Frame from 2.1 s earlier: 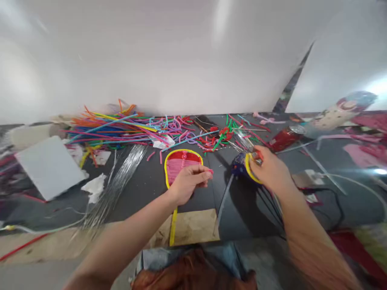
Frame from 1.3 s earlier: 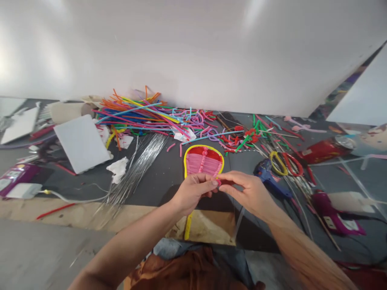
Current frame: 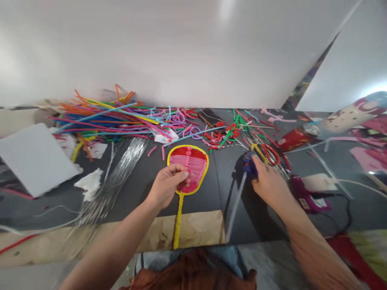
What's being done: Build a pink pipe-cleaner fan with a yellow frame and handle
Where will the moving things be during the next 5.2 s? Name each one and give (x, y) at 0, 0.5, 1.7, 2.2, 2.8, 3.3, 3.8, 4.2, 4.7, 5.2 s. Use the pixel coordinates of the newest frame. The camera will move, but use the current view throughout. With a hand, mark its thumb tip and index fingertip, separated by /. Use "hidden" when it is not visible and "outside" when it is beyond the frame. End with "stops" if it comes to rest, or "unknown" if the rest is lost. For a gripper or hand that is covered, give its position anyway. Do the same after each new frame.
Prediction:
blue hot glue gun: (249, 165) (231, 172) (215, 181) (217, 181) (247, 159) (253, 155) (253, 156) (254, 157) (253, 156) (248, 153)
tiny pink pipe-cleaner coil: (187, 172) (179, 166) (180, 167) (180, 167) (181, 160) hidden hidden hidden hidden hidden
left hand: (191, 171)/(186, 174) (180, 164)/(181, 169) (183, 165)/(182, 171) (182, 164)/(182, 171) (180, 161)/(183, 161) (186, 160)/(187, 161) (186, 161)/(188, 162) (191, 173)/(193, 160) (189, 172)/(190, 159) (191, 177)/(192, 163)
right hand: (256, 177)/(252, 157) (223, 181)/(218, 177) (207, 186)/(203, 173) (208, 186)/(205, 173) (238, 161)/(234, 174) (243, 157)/(240, 166) (242, 160)/(238, 169) (241, 161)/(236, 170) (242, 161)/(235, 169) (240, 156)/(235, 163)

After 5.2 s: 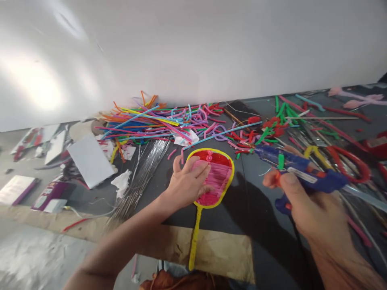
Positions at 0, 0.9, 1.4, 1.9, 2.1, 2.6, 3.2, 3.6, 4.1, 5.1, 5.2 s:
blue hot glue gun: (298, 169) (280, 193) (287, 198) (287, 198) (287, 198) (287, 198) (287, 198) (287, 198) (285, 198) (280, 198) (279, 195)
left hand: (211, 186)/(214, 169) (263, 152)/(259, 146) (274, 139)/(271, 143) (291, 128)/(280, 143) (290, 151)/(280, 150) (284, 152)/(275, 146) (275, 155)/(266, 159) (246, 147)/(239, 152) (234, 203)/(237, 205) (212, 204)/(211, 199) (211, 202)/(210, 197)
right hand: (281, 171)/(274, 180) (288, 204)/(292, 172) (313, 155)/(302, 139) (305, 136)/(293, 133) (311, 136)/(297, 133) (287, 147)/(279, 127) (275, 153)/(266, 155) (291, 142)/(277, 142) (235, 203)/(224, 199) (301, 218)/(288, 190) (300, 216)/(286, 187)

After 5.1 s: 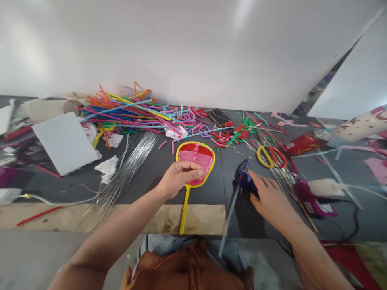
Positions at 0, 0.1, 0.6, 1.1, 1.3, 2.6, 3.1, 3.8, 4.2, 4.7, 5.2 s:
blue hot glue gun: (244, 177) (244, 176) (260, 166) (237, 179) (235, 180) (247, 175) (248, 162) (252, 162) (254, 161) (242, 169) (244, 169)
left hand: (206, 173)/(203, 173) (204, 172)/(202, 172) (197, 167)/(196, 171) (195, 168)/(195, 171) (196, 168)/(196, 171) (193, 167)/(193, 167) (197, 152)/(197, 150) (193, 153)/(198, 154) (196, 150)/(196, 148) (204, 159)/(195, 154) (198, 161)/(190, 156)
right hand: (256, 189)/(249, 171) (255, 188)/(248, 170) (256, 173)/(253, 170) (234, 184)/(230, 172) (232, 184)/(228, 174) (242, 179)/(237, 175) (247, 165)/(241, 176) unknown

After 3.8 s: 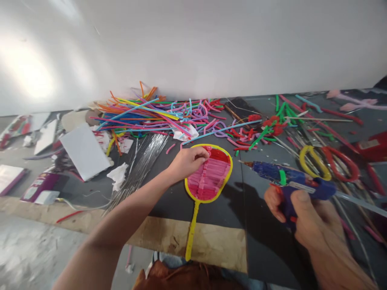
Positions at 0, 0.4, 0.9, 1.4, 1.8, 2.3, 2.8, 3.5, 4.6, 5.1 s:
blue hot glue gun: (288, 184) (292, 182) (272, 193) (276, 192) (271, 195) (266, 196) (262, 197) (257, 196) (278, 194) (286, 193)
left hand: (203, 160)/(209, 160) (205, 157)/(205, 155) (210, 175)/(201, 166) (203, 178)/(195, 169) (200, 171)/(194, 166) (205, 175)/(195, 170) (208, 179)/(200, 169) (209, 178)/(200, 169) (199, 162)/(202, 157) (200, 164)/(210, 158)

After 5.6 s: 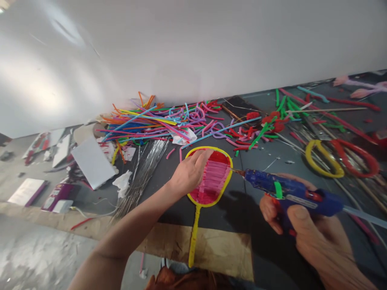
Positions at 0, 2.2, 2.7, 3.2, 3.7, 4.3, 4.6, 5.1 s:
blue hot glue gun: (291, 195) (290, 177) (280, 188) (301, 192) stops
left hand: (201, 165)/(213, 152) (209, 179)/(197, 170) (180, 166)/(185, 170) unknown
right hand: (290, 199)/(278, 179) (274, 189)/(286, 164) (302, 205)/(284, 183) (215, 240)/(207, 233) (301, 224)/(295, 200) (325, 206)/(309, 193) (259, 143)/(249, 139) (219, 125)/(216, 123)

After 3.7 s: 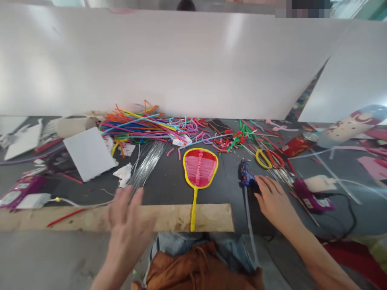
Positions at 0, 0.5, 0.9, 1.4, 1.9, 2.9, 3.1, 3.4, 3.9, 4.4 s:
short pink pipe-cleaner piece: hidden hidden hidden hidden hidden (246, 125) (263, 148) (263, 190) (265, 192) (267, 192)
left hand: (141, 224)/(133, 202) (198, 214)/(196, 201) (198, 190)/(197, 175) (176, 171)/(177, 170) (163, 160)/(165, 160) (176, 167)/(177, 163) (190, 174)/(192, 166) (202, 172)/(201, 159) (203, 173)/(205, 160) (203, 163)/(202, 152)
right hand: (257, 191)/(254, 177) (266, 179)/(260, 174) (234, 146)/(228, 144) (209, 135)/(206, 134) (204, 135)/(202, 137) (251, 130)/(246, 131) (264, 155)/(261, 157) (269, 195)/(264, 193) (270, 197)/(266, 195) (272, 197)/(267, 196)

